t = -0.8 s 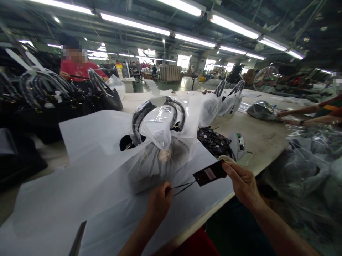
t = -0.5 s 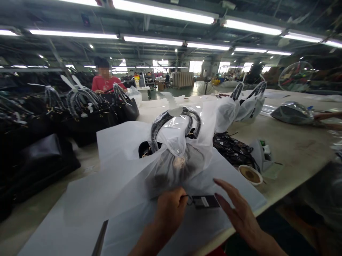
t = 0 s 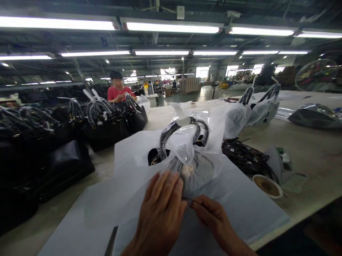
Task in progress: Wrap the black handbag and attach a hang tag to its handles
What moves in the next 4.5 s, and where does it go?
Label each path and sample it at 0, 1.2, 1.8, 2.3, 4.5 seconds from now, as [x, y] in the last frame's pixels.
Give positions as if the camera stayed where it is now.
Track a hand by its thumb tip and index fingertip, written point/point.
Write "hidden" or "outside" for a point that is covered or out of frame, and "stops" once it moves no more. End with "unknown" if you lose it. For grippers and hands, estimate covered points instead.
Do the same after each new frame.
black hang tag with string: hidden [187, 187] [181, 189] [181, 194] [196, 215]
left hand: [182, 194]/[180, 180] [164, 158]/[165, 161] [164, 175]/[164, 181] [168, 183]/[169, 193] [188, 235]/[191, 220]
right hand: [193, 201]/[198, 215] [169, 157]/[165, 159] [173, 168]/[171, 169] [181, 192]/[178, 179] [187, 187]/[185, 188]

